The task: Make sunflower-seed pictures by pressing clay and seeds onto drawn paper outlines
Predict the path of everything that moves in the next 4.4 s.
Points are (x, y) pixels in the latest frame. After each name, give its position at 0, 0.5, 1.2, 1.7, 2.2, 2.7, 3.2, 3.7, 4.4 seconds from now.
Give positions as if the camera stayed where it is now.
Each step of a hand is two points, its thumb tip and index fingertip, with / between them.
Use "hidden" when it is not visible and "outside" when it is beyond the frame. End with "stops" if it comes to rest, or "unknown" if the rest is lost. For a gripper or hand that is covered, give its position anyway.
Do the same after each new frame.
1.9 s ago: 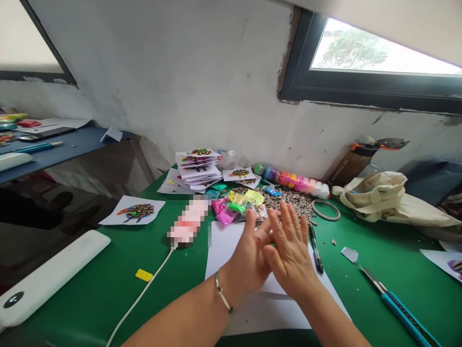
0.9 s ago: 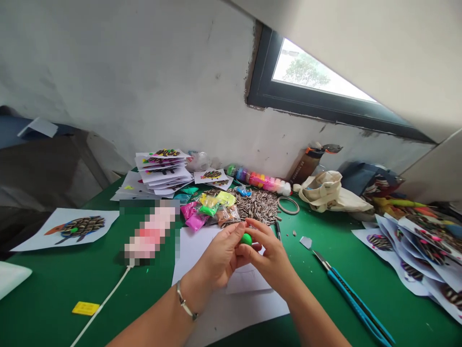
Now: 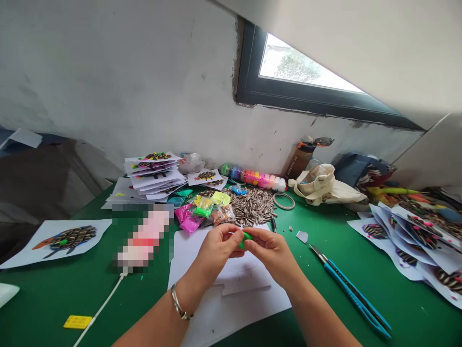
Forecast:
left hand: (248, 230)/(243, 231) (252, 237)/(250, 241) (251, 238)/(249, 239) (247, 234)/(245, 245) (252, 244)/(247, 252) (246, 231)/(244, 243) (248, 233)/(246, 247) (249, 234)/(246, 245) (245, 230)/(243, 241)
right hand: (244, 242)/(240, 233) (247, 239)/(243, 233) (241, 242)/(247, 251) (247, 236)/(248, 248) (245, 236)/(247, 247) (242, 240)/(243, 235) (245, 239)/(243, 239) (249, 234)/(246, 237) (249, 236)/(248, 237)

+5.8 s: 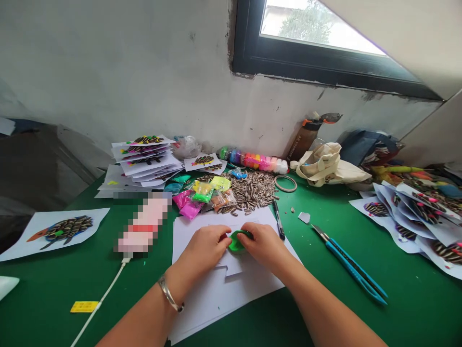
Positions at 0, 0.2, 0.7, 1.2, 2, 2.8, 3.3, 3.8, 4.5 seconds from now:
right hand: (242, 235)/(245, 243) (241, 235)/(243, 233) (259, 228)/(258, 235) (255, 235)/(253, 239) (257, 234)/(255, 237) (263, 248)/(254, 241) (261, 248)/(253, 238) (260, 246)/(254, 234) (252, 248)/(250, 234)

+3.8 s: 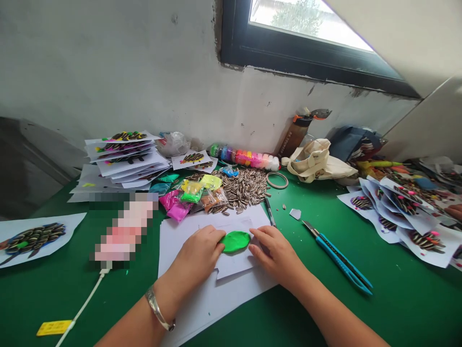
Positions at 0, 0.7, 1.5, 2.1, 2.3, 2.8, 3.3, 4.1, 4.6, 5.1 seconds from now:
left hand: (222, 244)/(226, 243) (221, 244)/(225, 244) (220, 243)/(225, 244) (219, 244)/(224, 246) (219, 244)/(224, 247) (219, 242)/(223, 247) (214, 240)/(222, 243) stops
right hand: (252, 246)/(246, 234) (244, 249)/(241, 234) (239, 249)/(237, 236) (231, 253)/(229, 236) (227, 255)/(226, 238) (226, 256)/(224, 239) (226, 256)/(223, 239) (223, 261)/(218, 242) (230, 263)/(223, 243) (239, 271)/(231, 257)

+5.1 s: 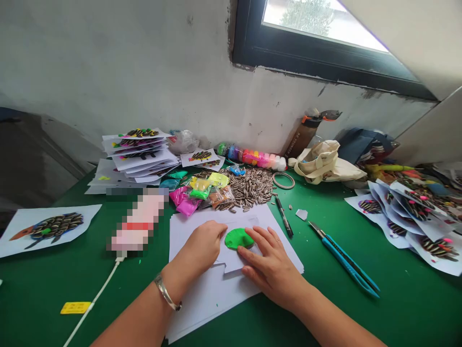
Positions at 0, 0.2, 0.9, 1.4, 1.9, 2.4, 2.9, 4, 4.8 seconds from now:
right hand: (246, 265)/(238, 252) (242, 266)/(234, 248) (244, 268)/(236, 250) (253, 262)/(245, 245) (257, 253)/(250, 243) (260, 250)/(252, 242) (260, 249)/(253, 242) (262, 246)/(255, 234) (252, 245)/(249, 229)

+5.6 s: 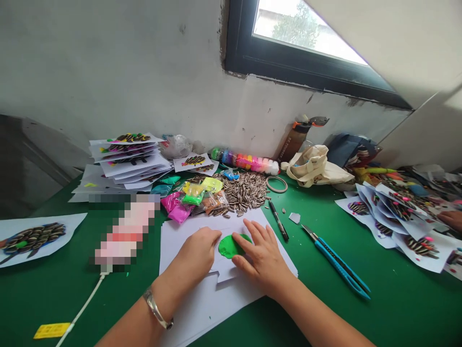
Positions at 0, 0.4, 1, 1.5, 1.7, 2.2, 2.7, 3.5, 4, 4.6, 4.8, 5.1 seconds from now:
right hand: (236, 256)/(233, 235) (234, 255)/(232, 234) (223, 263)/(225, 238) (221, 270)/(221, 244) (221, 272)/(219, 246) (222, 270)/(219, 246) (222, 267)/(219, 243) (232, 277)/(224, 255) (235, 284)/(225, 259) (244, 279)/(234, 251) (253, 278)/(243, 253) (255, 274)/(246, 250)

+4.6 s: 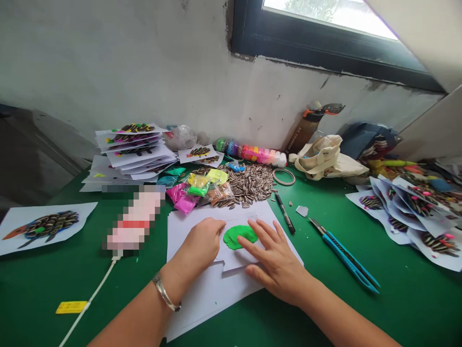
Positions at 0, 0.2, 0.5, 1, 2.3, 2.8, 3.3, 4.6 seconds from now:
right hand: (248, 268)/(239, 241) (257, 267)/(247, 243) (259, 263)/(251, 241) (261, 256)/(255, 239) (253, 262)/(248, 233) (234, 269)/(231, 234) (230, 272)/(226, 237) (226, 262)/(227, 230)

